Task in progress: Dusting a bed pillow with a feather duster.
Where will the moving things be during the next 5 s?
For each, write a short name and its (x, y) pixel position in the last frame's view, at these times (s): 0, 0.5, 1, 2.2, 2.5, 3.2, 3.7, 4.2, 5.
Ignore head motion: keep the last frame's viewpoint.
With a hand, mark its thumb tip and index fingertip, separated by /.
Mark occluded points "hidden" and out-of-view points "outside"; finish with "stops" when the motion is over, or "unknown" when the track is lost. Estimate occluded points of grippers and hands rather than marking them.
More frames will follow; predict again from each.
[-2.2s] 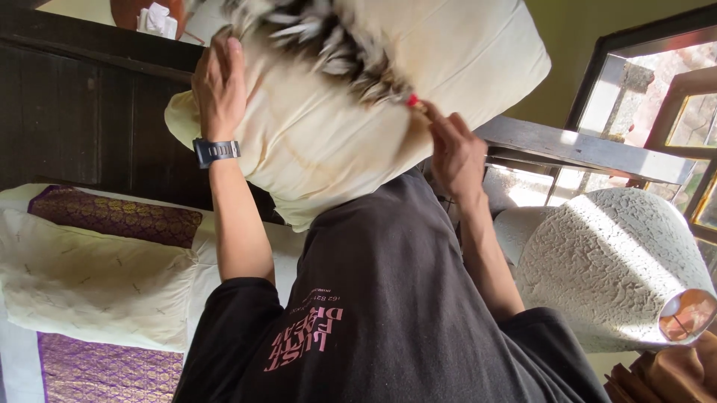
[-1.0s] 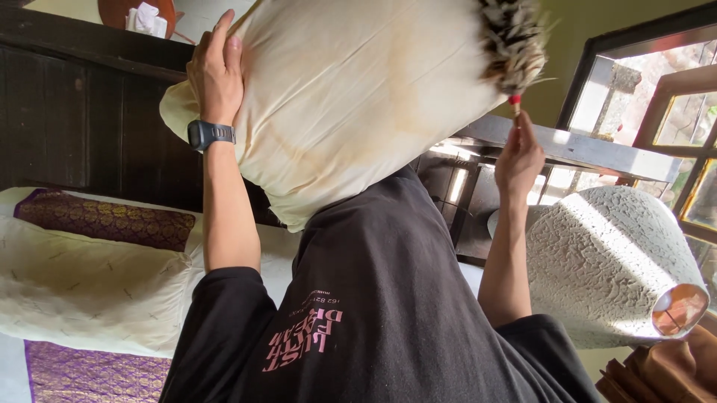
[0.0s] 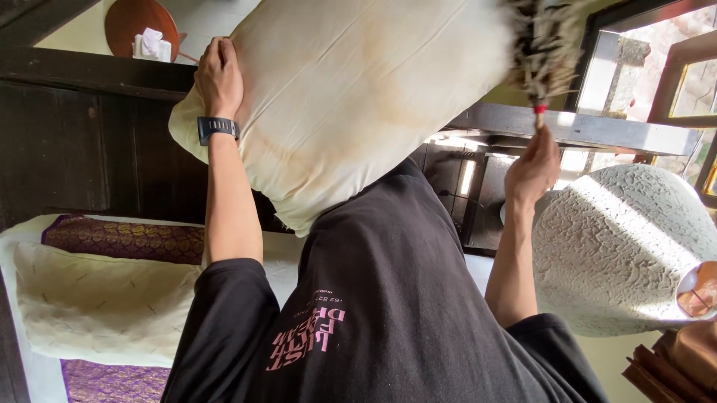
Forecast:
stained cream pillow: (345, 90) (351, 75) (344, 84) (340, 87) (346, 88) (345, 79) (334, 74) (337, 68) (339, 74)
feather duster: (543, 47) (319, 81) (507, 80) (526, 70) (376, 47) (583, 19) (525, 11) outside outside
left hand: (223, 42)/(234, 52) (218, 44)/(231, 51) (216, 38)/(228, 54) (210, 39)/(221, 55) (209, 42)/(222, 51) (203, 71)/(206, 63) (194, 64)/(195, 58) (207, 31)/(218, 49) (212, 35)/(223, 53)
right hand: (539, 135)/(539, 125) (429, 170)/(424, 164) (492, 194)/(475, 196) (479, 171)/(481, 157) (443, 149)/(445, 126) (520, 118)/(534, 96) (519, 118)/(518, 101) (476, 73)/(475, 49) (549, 99)/(552, 83)

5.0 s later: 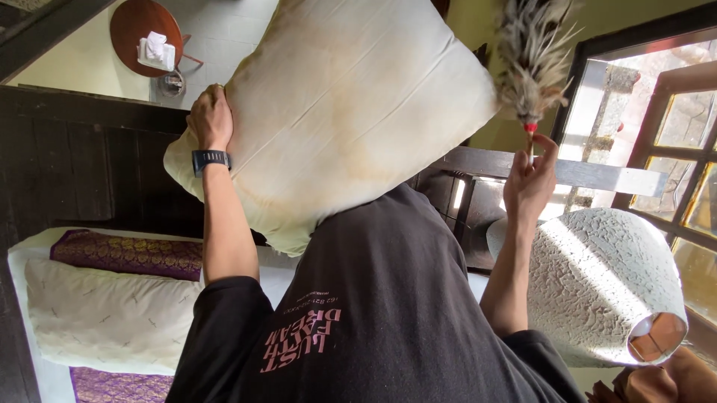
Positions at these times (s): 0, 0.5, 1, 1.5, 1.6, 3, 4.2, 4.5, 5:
stained cream pillow: (334, 118) (333, 127) (347, 117) (340, 127) (330, 123) (350, 127) (339, 112) (342, 111) (328, 111)
feather duster: (532, 54) (398, 62) (551, 62) (470, 55) (546, 52) (351, 45) (490, 50) (535, 50) (417, 33)
left hand: (215, 85)/(225, 98) (235, 72)/(238, 88) (243, 56)/(250, 80) (238, 66)/(245, 93) (236, 64)/(247, 87) (282, 94)/(283, 106) (231, 66)/(237, 79) (230, 60)/(236, 76) (231, 64)/(232, 75)
right hand: (526, 154)/(528, 140) (463, 157)/(460, 139) (519, 159)/(518, 144) (516, 155)/(518, 134) (553, 150)/(557, 134) (486, 119)/(482, 94) (515, 142)/(513, 126) (517, 138)/(515, 129) (453, 121)/(456, 98)

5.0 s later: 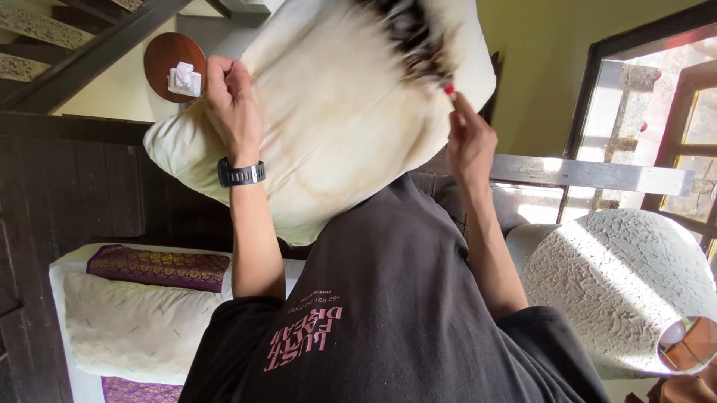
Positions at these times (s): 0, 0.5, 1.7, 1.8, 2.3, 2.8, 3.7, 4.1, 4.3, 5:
feather duster: (414, 34) (509, 66) (470, 50) (490, 56) (493, 19) (508, 50) (502, 73) (422, 62) (425, 67) (409, 76)
left hand: (237, 71)/(238, 81) (230, 59)/(231, 63) (277, 42)/(270, 66) (260, 57)/(256, 83) (251, 91)/(255, 114) (260, 84)/(260, 110) (235, 60)/(237, 80) (227, 66)/(234, 74) (228, 65)/(236, 75) (228, 72)/(239, 77)
right hand: (455, 118)/(457, 95) (506, 155)/(507, 147) (481, 142)/(482, 121) (489, 145)/(491, 128) (497, 94)/(505, 62) (521, 137)/(519, 122) (484, 168)/(474, 169) (446, 154)/(441, 137) (448, 166)/(441, 152) (445, 182)/(441, 168)

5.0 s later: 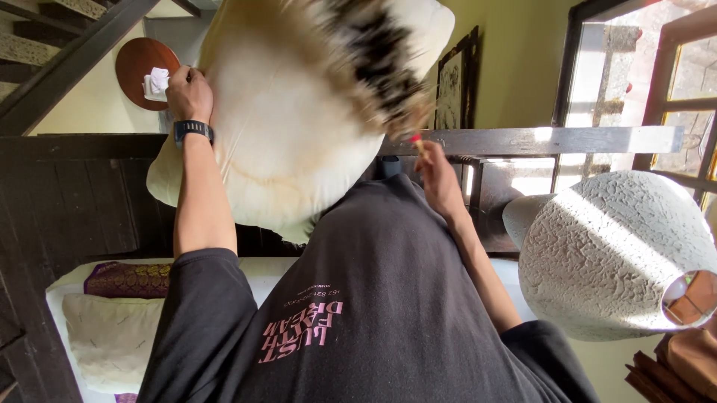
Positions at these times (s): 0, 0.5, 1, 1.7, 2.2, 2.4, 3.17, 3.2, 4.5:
stained cream pillow: (294, 112) (296, 110) (309, 104) (306, 116) (308, 123) (314, 121) (311, 127) (312, 125) (318, 117)
feather duster: (375, 58) (465, 64) (272, 137) (467, 50) (418, 55) (499, 39) (469, 12) (486, 6) outside
left hand: (191, 74)/(204, 79) (185, 70)/(190, 68) (192, 109)/(180, 118) (200, 74)/(210, 96) (189, 82)/(203, 110) (193, 86)/(206, 123) (209, 121)/(226, 144) (209, 121)/(227, 142) (203, 115)/(217, 141)
right hand: (424, 163)/(419, 150) (470, 183)/(468, 173) (405, 178)/(399, 168) (471, 145)/(468, 136) (469, 150)/(471, 130) (507, 138)/(508, 124) (530, 91)/(530, 69) (537, 85)/(535, 65) (497, 79)/(503, 64)

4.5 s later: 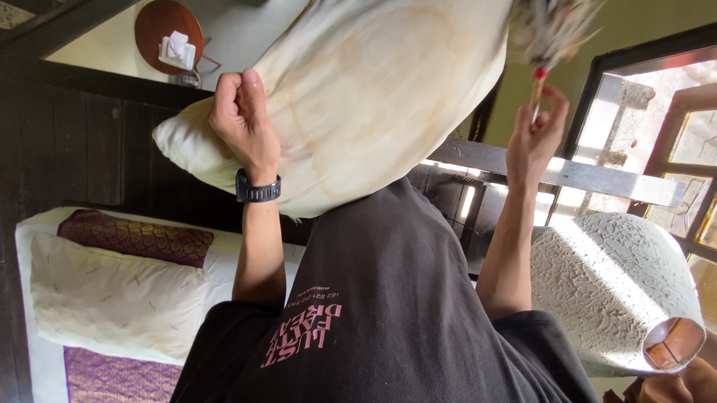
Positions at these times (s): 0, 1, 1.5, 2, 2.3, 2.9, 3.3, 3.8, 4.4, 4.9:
stained cream pillow: (358, 103) (343, 107) (337, 102) (333, 103) (323, 101) (326, 103) (322, 102) (333, 103) stops
feather duster: (551, 25) (391, 48) (485, 43) (322, 74) (427, 67) (397, 71) (461, 86) (464, 62) (492, 95) (461, 52)
left hand: (246, 76)/(252, 106) (243, 70)/(253, 91) (236, 56)/(241, 89) (205, 66)/(213, 62) (201, 59)/(211, 64) (203, 64)/(208, 56) (200, 59)/(208, 61) (223, 54)/(228, 61) (221, 64)/(224, 55) (223, 63)/(228, 71)
right hand: (529, 104)/(540, 90) (439, 144)/(441, 118) (494, 133)/(498, 111) (418, 158)/(411, 134) (459, 167)/(461, 148) (428, 185)/(428, 172) (455, 189)/(451, 179) (485, 145)/(482, 131) (528, 146)/(519, 146) (495, 125)/(493, 111)

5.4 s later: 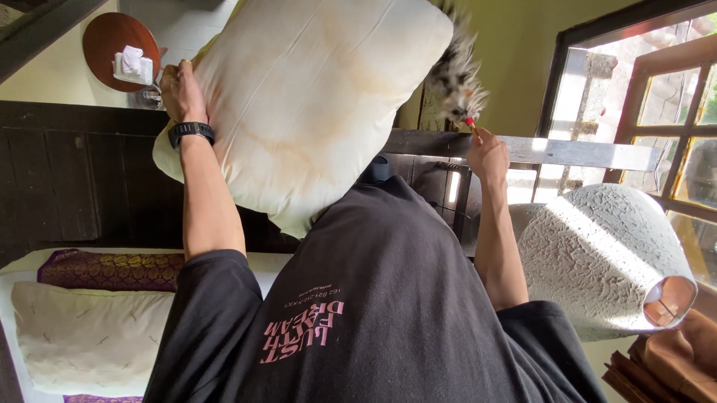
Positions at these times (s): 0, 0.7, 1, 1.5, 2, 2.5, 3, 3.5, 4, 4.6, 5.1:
stained cream pillow: (303, 98) (305, 103) (283, 110) (273, 92) (380, 59) (376, 91) (338, 104) (309, 112) (281, 121) (307, 105) (298, 113)
feather duster: (456, 65) (487, 37) (452, 41) outside outside outside outside (361, 2) (293, 42) (264, 131) (465, 62)
left hand: (184, 64)/(190, 77) (193, 67)/(183, 73) (156, 93)/(168, 108) (113, 143)/(126, 133) (195, 140)/(171, 128) (214, 152)/(200, 78) (223, 153)/(212, 154) (189, 157)/(197, 158) (210, 141)/(174, 159) (207, 159)/(197, 161) (193, 140)/(189, 158)
right hand: (478, 136)/(472, 130) (440, 116)/(434, 111) (424, 104)/(408, 107) (418, 39)/(410, 40) outside outside outside (404, 58)/(396, 58) (352, 93)/(348, 77) (391, 176)/(388, 172) (464, 159)/(448, 160)

